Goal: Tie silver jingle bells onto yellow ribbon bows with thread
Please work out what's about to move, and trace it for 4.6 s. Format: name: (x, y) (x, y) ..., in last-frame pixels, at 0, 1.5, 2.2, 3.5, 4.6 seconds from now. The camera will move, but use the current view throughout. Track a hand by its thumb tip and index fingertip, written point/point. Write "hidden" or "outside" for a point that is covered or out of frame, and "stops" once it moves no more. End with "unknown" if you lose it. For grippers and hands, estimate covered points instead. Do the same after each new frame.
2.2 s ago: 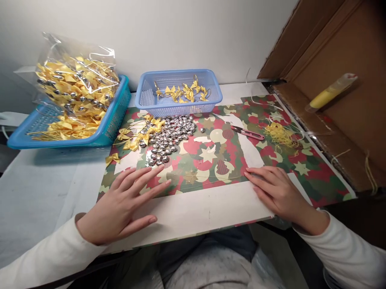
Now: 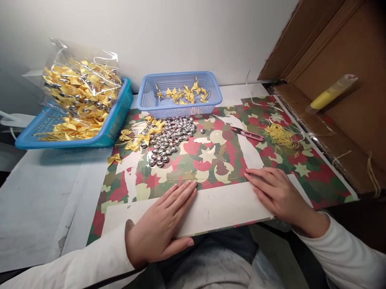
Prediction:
thin yellow thread: (217, 179) (235, 152) (197, 166) (195, 173) (211, 118)
left hand: (192, 240)/(201, 194) (228, 168)/(230, 162) (172, 176)/(159, 191) (118, 161)/(120, 159) (214, 157)/(206, 165)
right hand: (256, 187)/(242, 176) (246, 147)/(247, 157) (231, 152)/(233, 158) (241, 149)/(242, 153) (231, 71)/(236, 85)

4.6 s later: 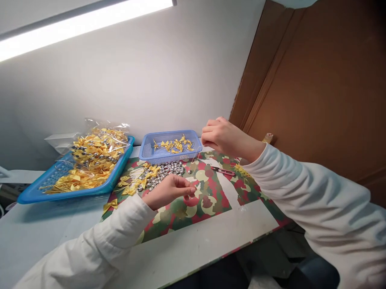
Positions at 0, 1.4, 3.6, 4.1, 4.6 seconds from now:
thin yellow thread: (195, 165) (199, 156) (187, 206) (210, 187) (200, 191)
left hand: (199, 190)/(195, 198) (204, 163)/(201, 169) unknown
right hand: (203, 141)/(207, 146) (201, 139)/(205, 145) (218, 188)/(218, 195) (216, 183)/(217, 190) (220, 178)/(222, 186)

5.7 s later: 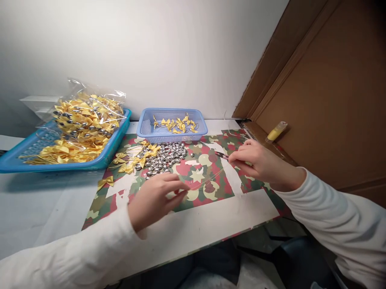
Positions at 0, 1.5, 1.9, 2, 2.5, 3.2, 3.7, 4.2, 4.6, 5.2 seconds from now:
thin yellow thread: (208, 177) (203, 196) (201, 197) (202, 197) (229, 171) (186, 179) (189, 179) (191, 176) (187, 176) (182, 176)
pink thread snips: (223, 156) (223, 156) (223, 156) (223, 156) (223, 156) (223, 156) (223, 156) (223, 156) (217, 157) (208, 159)
left hand: (186, 189)/(188, 192) (172, 210)/(171, 219) (166, 209)/(161, 220) (167, 208)/(162, 215) (228, 170)/(226, 180) (187, 181)/(184, 202) (180, 174)/(197, 178) (189, 176)/(192, 180) (186, 172)/(180, 186) (180, 169)/(179, 179)
right hand: (233, 161)/(233, 168) (235, 181)/(235, 187) (235, 183)/(234, 188) (236, 183)/(236, 188) (233, 166)/(232, 171) (188, 177)/(191, 181) (193, 181)/(188, 172) (193, 169)/(192, 173) (209, 158)/(209, 157) (208, 159)/(207, 164)

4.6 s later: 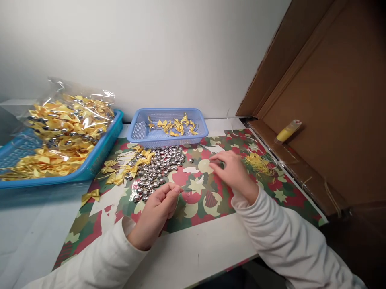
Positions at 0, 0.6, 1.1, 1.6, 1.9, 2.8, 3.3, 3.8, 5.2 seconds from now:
thin yellow thread: (183, 189) (178, 190) (182, 189) (182, 188) (179, 189) (182, 190) (190, 194) (189, 193) (184, 201)
pink thread snips: (223, 165) (208, 168) (191, 189) (201, 171) (212, 164) (216, 164) stops
left hand: (182, 186)/(176, 200) (174, 183)/(175, 192) (181, 186)/(181, 197) (178, 185)/(178, 197) (177, 184)/(176, 197) (176, 184)/(176, 201) (192, 197)/(189, 211) (187, 196)/(192, 201) (182, 200)/(179, 214)
right hand: (210, 165)/(210, 164) (208, 167)/(207, 172) (192, 186)/(191, 198) (202, 172)/(200, 175) (211, 165)/(209, 163) (194, 188)/(194, 194) (195, 192)/(193, 198) (196, 192)/(193, 198) (188, 198)/(190, 203)

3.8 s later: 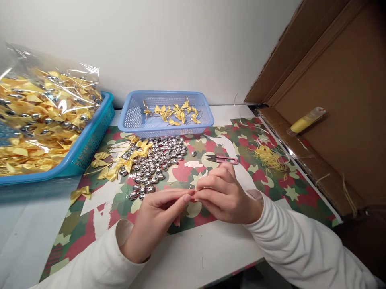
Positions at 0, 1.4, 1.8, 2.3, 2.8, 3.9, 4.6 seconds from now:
thin yellow thread: (192, 193) (186, 202) (188, 200) (186, 197) (185, 197) (189, 193) (189, 193)
left hand: (190, 196)/(195, 201) (184, 201)/(181, 217) (188, 194)/(182, 211) (184, 191)/(178, 208) (187, 193)/(181, 210) (181, 192)/(188, 199) (183, 193)/(188, 202)
right hand: (200, 192)/(197, 199) (191, 198)/(193, 204) (191, 194)/(193, 199) (192, 199)/(191, 201) (183, 204)/(188, 201) (190, 199)/(198, 200) (189, 200)/(191, 192)

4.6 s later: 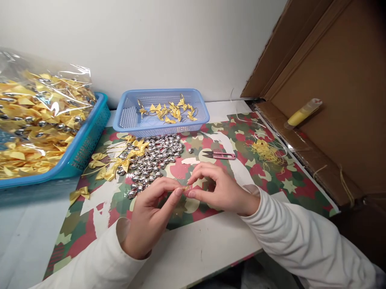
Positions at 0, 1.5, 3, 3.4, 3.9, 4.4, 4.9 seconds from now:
thin yellow thread: (186, 189) (186, 191) (185, 188) (194, 198) (191, 196) (189, 194) (177, 196)
pink thread snips: (220, 155) (220, 155) (220, 155) (220, 155) (220, 155) (219, 155) (197, 169)
left hand: (180, 190)/(185, 198) (183, 189)/(185, 202) (169, 182)/(162, 199) (188, 211)/(195, 197) (190, 193)/(185, 215) (184, 191)/(184, 212) (172, 183)/(176, 201)
right hand: (186, 196)/(188, 188) (188, 192)/(191, 198) (203, 190)/(211, 199) (207, 182)/(206, 191) (196, 191)/(196, 194) (220, 158)/(226, 151) (205, 167)/(199, 177)

